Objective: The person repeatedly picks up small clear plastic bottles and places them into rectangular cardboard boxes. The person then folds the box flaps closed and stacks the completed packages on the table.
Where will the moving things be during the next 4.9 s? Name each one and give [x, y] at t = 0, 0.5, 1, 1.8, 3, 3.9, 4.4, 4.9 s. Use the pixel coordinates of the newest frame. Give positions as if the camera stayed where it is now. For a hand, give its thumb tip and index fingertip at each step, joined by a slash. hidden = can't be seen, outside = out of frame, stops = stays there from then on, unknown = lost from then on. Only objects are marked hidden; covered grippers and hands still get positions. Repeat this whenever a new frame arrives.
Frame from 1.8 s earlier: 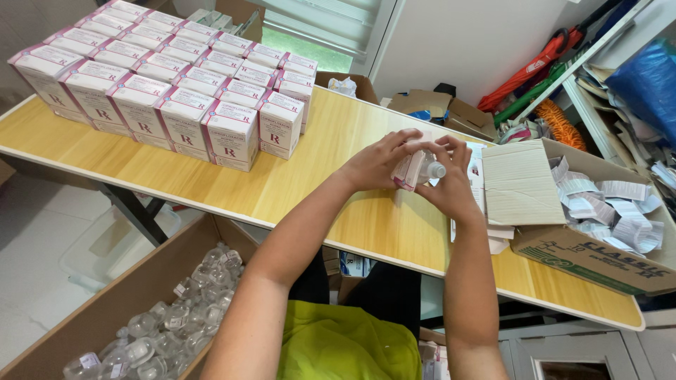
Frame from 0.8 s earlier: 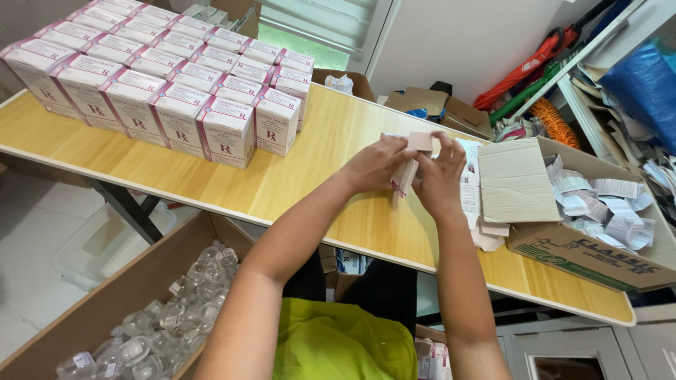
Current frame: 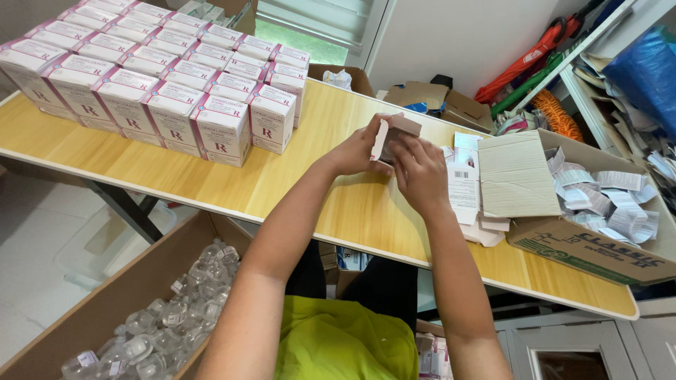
white and pink Rx carton: [393, 141] [394, 148] [401, 154] [403, 163] [399, 180] [398, 172] stops
small clear plastic bottle: [395, 146] [396, 151] [403, 152] [415, 153] hidden hidden hidden hidden
left hand: [392, 174]/[390, 121] [390, 177]/[398, 127] [398, 179]/[409, 129] [370, 109]/[393, 115] [403, 157]/[410, 147] [396, 138]/[404, 137] [399, 148]/[405, 136] [400, 149]/[411, 144]
right hand: [397, 159]/[393, 146] [400, 172]/[387, 162] [406, 174]/[394, 158] [429, 140]/[424, 128] [429, 143]/[420, 142] [414, 152]/[420, 148] [416, 158]/[422, 155] [410, 164]/[412, 155]

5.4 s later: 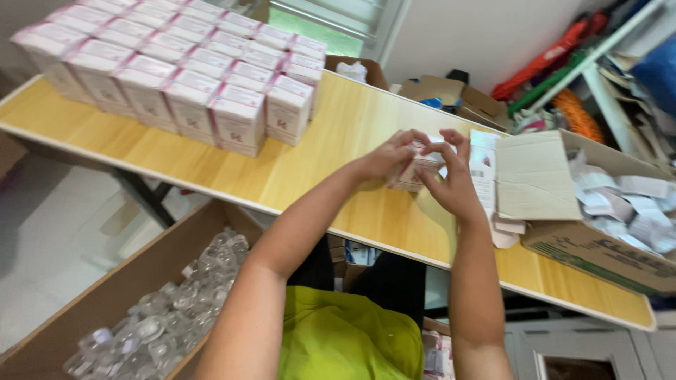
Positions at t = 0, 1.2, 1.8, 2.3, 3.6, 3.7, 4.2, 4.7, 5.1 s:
white and pink Rx carton: [418, 166] [281, 135] stops
white and pink Rx carton: [484, 174] [463, 199] [466, 190] [462, 188] [436, 145] [432, 148] [432, 144] [428, 141] [424, 136]
left hand: [418, 150]/[431, 142] [384, 197]/[382, 137] [422, 185]/[424, 165] [431, 188]/[434, 158] [418, 165]/[430, 127] [421, 168]/[432, 135] [424, 164]/[428, 129] [423, 157]/[414, 115] [420, 155]/[407, 110]
right hand: [420, 174]/[428, 155] [444, 192]/[459, 162] [437, 202]/[448, 172] [437, 203]/[457, 159] [441, 153]/[464, 125] [434, 161]/[456, 130] [436, 154]/[446, 135] [410, 162]/[415, 137] [404, 158]/[410, 136]

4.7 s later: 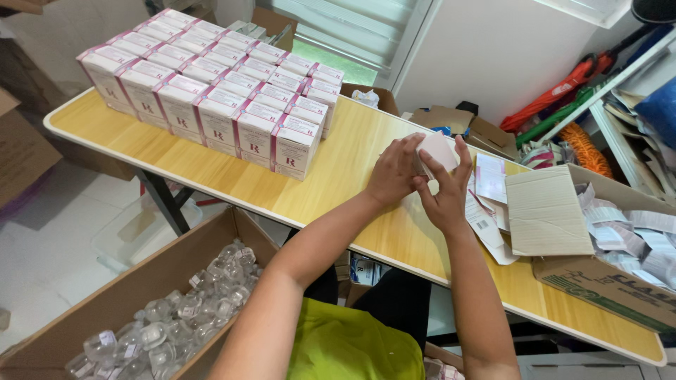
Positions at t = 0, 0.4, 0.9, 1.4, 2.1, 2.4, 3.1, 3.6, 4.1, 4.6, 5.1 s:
white and pink Rx carton: [435, 158] [432, 152] [438, 153] [406, 189] [443, 197] stops
small clear plastic bottle: hidden hidden hidden hidden hidden outside [52, 352] [130, 285] [158, 291] [145, 302] [370, 215]
small clear plastic bottle: hidden outside outside outside outside outside outside outside outside [86, 340] [305, 257]
left hand: [430, 174]/[422, 133] [427, 173]/[415, 128] [432, 178]/[421, 134] [358, 229]/[356, 190] [198, 263]/[196, 241] [132, 289]/[131, 270] [91, 342]/[72, 355] [168, 306]/[157, 307] outside/[64, 375] [110, 358]/[94, 342] [314, 291]/[325, 237]
right hand: [417, 178]/[422, 155] [412, 174]/[418, 153] [424, 179]/[431, 164] [379, 215]/[379, 177] [191, 291]/[170, 279] [150, 311]/[129, 299] [166, 326]/[161, 318] [154, 301]/[145, 303] [179, 305]/[171, 313] [170, 304]/[167, 292] [367, 206]/[374, 197]

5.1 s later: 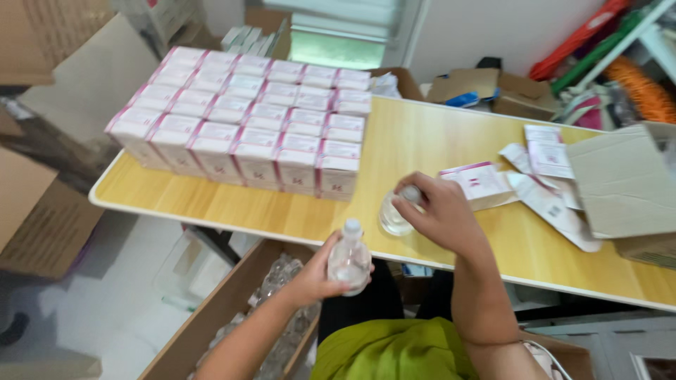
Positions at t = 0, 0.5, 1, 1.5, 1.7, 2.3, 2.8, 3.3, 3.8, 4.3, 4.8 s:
white and pink Rx carton: [477, 186] [477, 186] [477, 186] [470, 150] [478, 136] [491, 144] [500, 133] stops
small clear plastic bottle: [400, 212] [423, 141] [423, 141] [423, 141] [423, 141] [423, 141] [425, 150] [432, 152] [445, 158] [447, 151] [452, 156]
small clear plastic bottle: [350, 261] [403, 185] [406, 124] stops
printed paper leaflet strip: hidden hidden [666, 177] [645, 109] [581, 85] [565, 98] [452, 133] [446, 168] stops
left hand: [352, 285]/[355, 232] [409, 202]/[397, 168] [446, 189]/[457, 144] [457, 167]/[465, 119] [474, 161]/[468, 117] [487, 184]/[484, 128] [443, 139]/[426, 128] [425, 178]/[440, 127] [439, 179]/[448, 135] [449, 173]/[434, 137] [450, 176]/[435, 138]
right hand: [396, 203]/[402, 194] [534, 170]/[541, 150] outside outside [606, 107]/[600, 100] [575, 132]/[574, 125] [466, 157]/[461, 148] [451, 172]/[450, 164] [454, 171]/[457, 150] [444, 177]/[457, 145] [438, 178]/[461, 146]

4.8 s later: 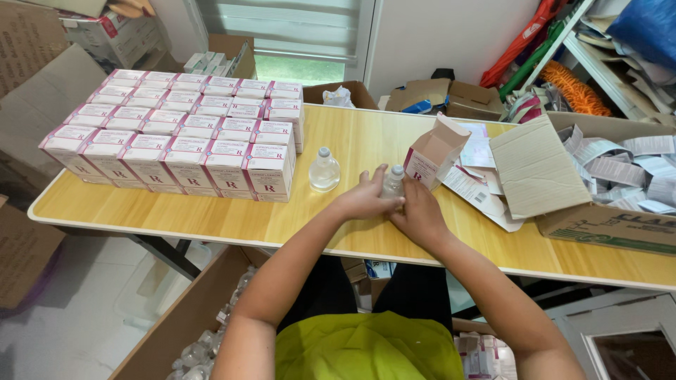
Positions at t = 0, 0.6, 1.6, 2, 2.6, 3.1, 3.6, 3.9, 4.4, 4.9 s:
white and pink Rx carton: [434, 155] [434, 155] [419, 176] [431, 155] [425, 158] [425, 160] [418, 164] stops
small clear plastic bottle: [394, 185] [383, 191] [448, 137] [482, 130] [453, 156] [445, 170] [446, 176] stops
printed paper leaflet strip: [393, 193] [381, 202] [446, 134] [467, 129] [441, 152] hidden hidden hidden hidden hidden
left hand: [400, 204]/[381, 165] [380, 216]/[383, 168] [428, 169]/[420, 112] [443, 172]/[430, 138] [434, 176]/[428, 158] [429, 183]/[423, 143] [429, 188]/[428, 150] [426, 190]/[435, 150] [431, 194]/[433, 148] [427, 189]/[432, 153]
right hand: [387, 209]/[401, 173] [389, 208]/[391, 180] [466, 141]/[447, 120] [474, 137]/[483, 123] [432, 169]/[462, 143] [426, 185]/[447, 147] [431, 190]/[445, 154] [430, 196]/[439, 160] [425, 195]/[438, 154] [429, 190]/[437, 156]

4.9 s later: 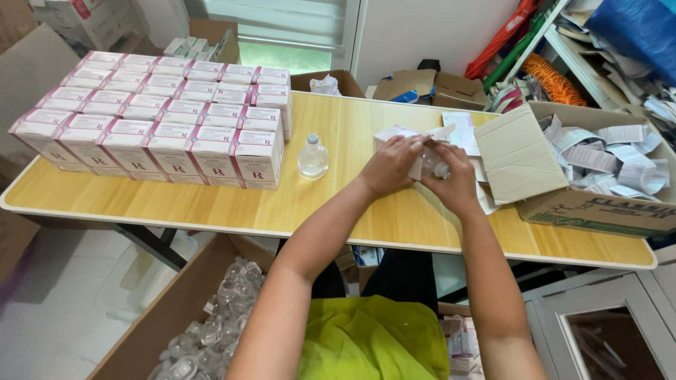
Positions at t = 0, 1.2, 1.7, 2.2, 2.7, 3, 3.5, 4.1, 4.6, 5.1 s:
white and pink Rx carton: [406, 150] [409, 159] [402, 155] [399, 162] [404, 156] [403, 156] [410, 160] [395, 144] [409, 151] [415, 139]
small clear plastic bottle: [433, 165] hidden hidden hidden [401, 159] [400, 156] [398, 153] [396, 148] [408, 153] [415, 142]
left hand: [417, 176]/[423, 140] [398, 134]/[387, 132] [377, 128]/[384, 128] [377, 133]/[381, 136] [385, 135]/[402, 148] [375, 131]/[386, 135] [383, 133]/[383, 136] [386, 134]/[400, 145] [391, 143]/[405, 125] [415, 168]/[398, 130]
right hand: [419, 177]/[427, 143] [414, 169]/[424, 154] [403, 173]/[410, 157] [410, 179]/[408, 158] [419, 166]/[423, 156] [421, 174]/[411, 159] [412, 181]/[406, 162] [410, 175]/[426, 144] [408, 170]/[434, 143] [416, 153]/[427, 133]

